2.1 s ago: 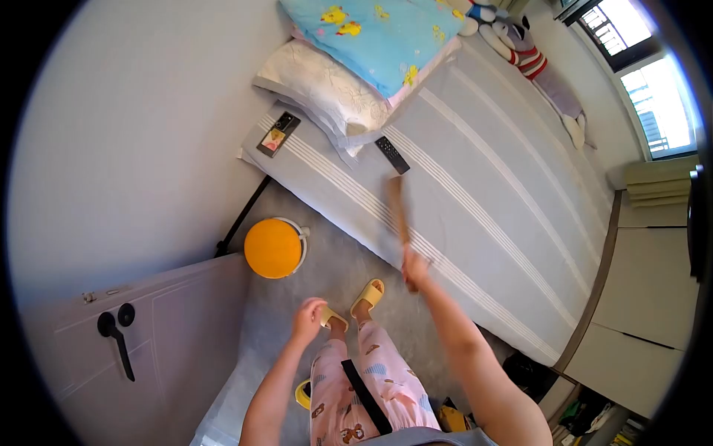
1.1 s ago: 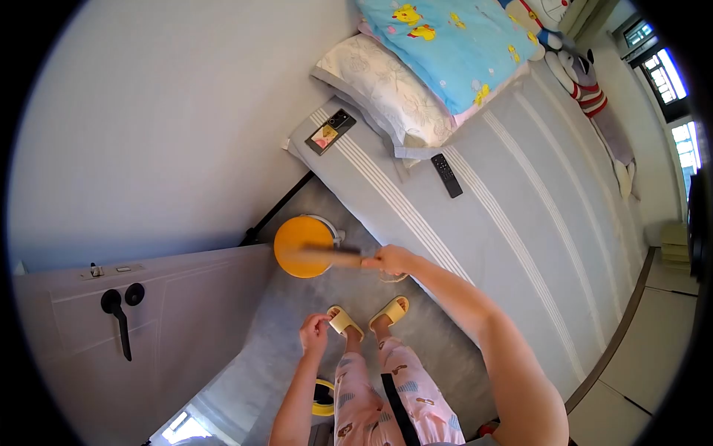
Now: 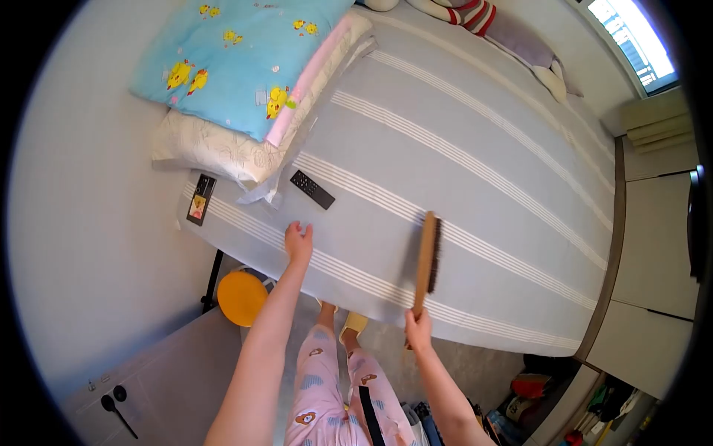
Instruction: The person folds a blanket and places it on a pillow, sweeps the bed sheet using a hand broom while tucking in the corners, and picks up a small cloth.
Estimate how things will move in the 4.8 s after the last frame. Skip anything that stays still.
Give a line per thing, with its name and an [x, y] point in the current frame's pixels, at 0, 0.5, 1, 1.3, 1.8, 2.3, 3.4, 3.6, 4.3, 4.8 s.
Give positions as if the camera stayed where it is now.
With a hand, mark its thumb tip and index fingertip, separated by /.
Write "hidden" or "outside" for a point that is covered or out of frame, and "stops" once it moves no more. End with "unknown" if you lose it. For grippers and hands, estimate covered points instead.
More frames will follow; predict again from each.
wooden hand broom: [426, 271] [402, 209] [417, 138] [525, 214] [475, 156] [417, 107] [566, 288] [544, 253] [546, 357] [503, 356]
black remote control: [312, 190] [324, 179] [238, 63] stops
left hand: [311, 226]/[298, 222] [317, 193]/[306, 162] [294, 107]/[302, 90] [351, 179]/[358, 165] [380, 171]/[359, 149] [419, 152]/[392, 127] [413, 156]/[393, 126] [422, 166]/[415, 149] [441, 261]/[450, 245] [464, 349]/[461, 341]
right hand: [409, 310]/[412, 314] [381, 252]/[385, 254] [410, 171]/[412, 177] [497, 225]/[493, 229] [480, 194]/[479, 198] [441, 140]/[443, 146] [548, 288]/[541, 294] [525, 281]/[521, 283] [527, 364]/[518, 365] [478, 367]/[469, 371]

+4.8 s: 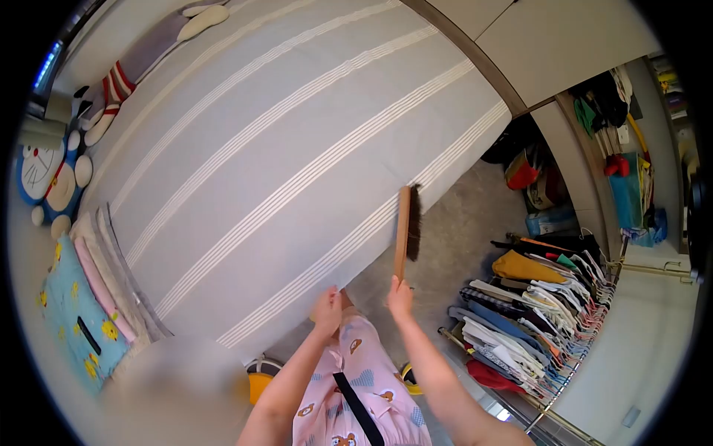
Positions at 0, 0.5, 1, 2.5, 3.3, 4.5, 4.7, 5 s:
wooden hand broom: [405, 237] [217, 324] [460, 208] [441, 152] [388, 74] [277, 82] [361, 35] [237, 101]
left hand: [338, 294]/[335, 288] [239, 322]/[257, 323] [439, 236]/[431, 242] [417, 161]/[407, 170] [391, 98]/[389, 109] [298, 90]/[307, 98] [355, 54]/[356, 64] [262, 101]/[275, 101]
right hand: [389, 278]/[393, 285] [367, 311]/[367, 298] [464, 252]/[461, 250] [469, 179]/[464, 181] [495, 137]/[492, 139] [446, 91]/[445, 94] [430, 75]/[431, 76] [389, 29]/[385, 19]

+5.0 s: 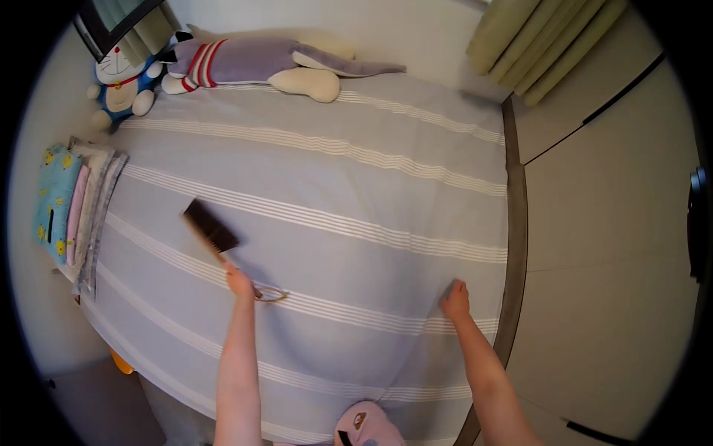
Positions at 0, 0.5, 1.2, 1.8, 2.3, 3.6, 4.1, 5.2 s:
wooden hand broom: [216, 240] [351, 198] [459, 183] [465, 172] [469, 188] [447, 256] [435, 326] [407, 414]
left hand: [234, 264]/[249, 270] [335, 236]/[340, 250] [432, 197]/[426, 210] [438, 177]/[433, 194] [445, 196]/[440, 210] [417, 276]/[409, 288] [404, 349]/[399, 361] [376, 435]/[370, 431]
right hand: [442, 300]/[456, 281] [447, 293]/[456, 266] [448, 291]/[456, 267] [449, 289]/[457, 265] [450, 288]/[457, 266] [407, 424]/[411, 418] [423, 432]/[425, 428] outside

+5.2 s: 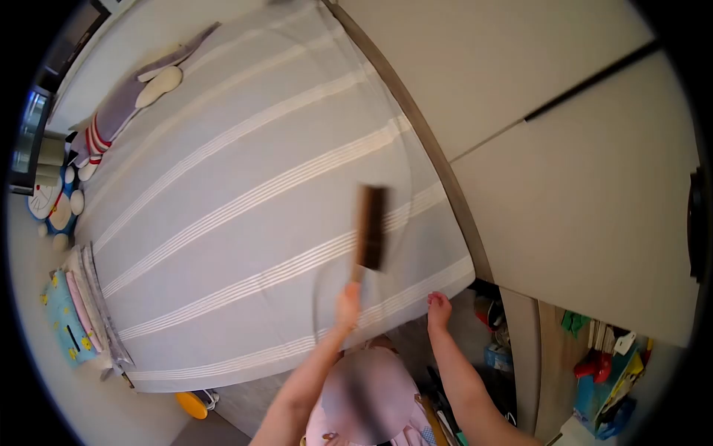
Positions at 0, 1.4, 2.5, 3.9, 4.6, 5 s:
wooden hand broom: [367, 243] [223, 249] stops
left hand: [355, 286]/[355, 290] [470, 242]/[461, 233] [429, 314]/[432, 319] [410, 318]/[412, 314] [414, 323]/[417, 322] [431, 324]/[429, 320]
right hand: [433, 295]/[432, 292] [490, 277]/[483, 280] [490, 277]/[487, 276] [476, 295]/[476, 290] [471, 297]/[470, 299] [472, 299]/[468, 296]

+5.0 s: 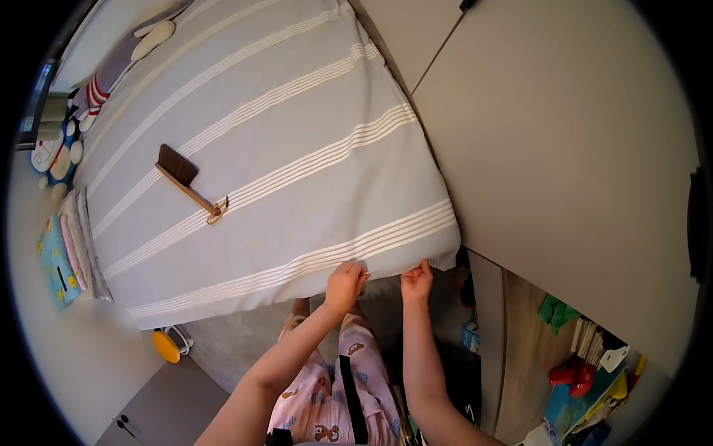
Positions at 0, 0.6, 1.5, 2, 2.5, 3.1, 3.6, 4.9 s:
left hand: [366, 274]/[363, 268] [341, 259]/[352, 274] [340, 277]/[347, 263] [341, 275]/[349, 263] [347, 273]/[354, 274] [376, 261]/[394, 238] unknown
right hand: [427, 256]/[422, 251] [426, 250]/[419, 243] [436, 249]/[458, 249] [429, 256]/[422, 243] [400, 243]/[395, 237] [400, 205]/[420, 191] [356, 159]/[366, 139] [316, 35]/[323, 25]

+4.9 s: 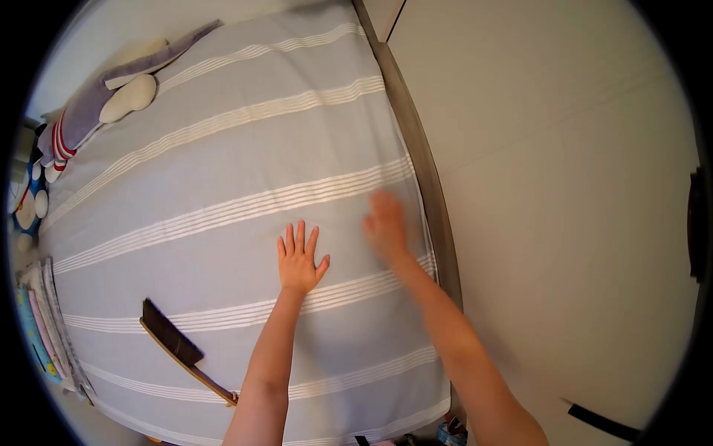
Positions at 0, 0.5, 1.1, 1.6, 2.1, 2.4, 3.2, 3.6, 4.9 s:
wooden hand broom: [183, 351] [183, 351] [183, 351] [183, 351] [183, 351] [183, 351] [329, 401] [228, 355] outside
left hand: [325, 257]/[315, 229] [320, 256]/[314, 231] [318, 257]/[314, 232] [317, 257]/[313, 231] [344, 323]/[344, 303] [368, 417]/[368, 409] [299, 418]/[298, 410] [246, 388]/[247, 385] outside
right hand: [369, 220]/[379, 198] [345, 137]/[358, 118] [364, 112]/[380, 101] [403, 211]/[416, 205] [411, 306]/[427, 288] [424, 379]/[439, 366] outside outside outside

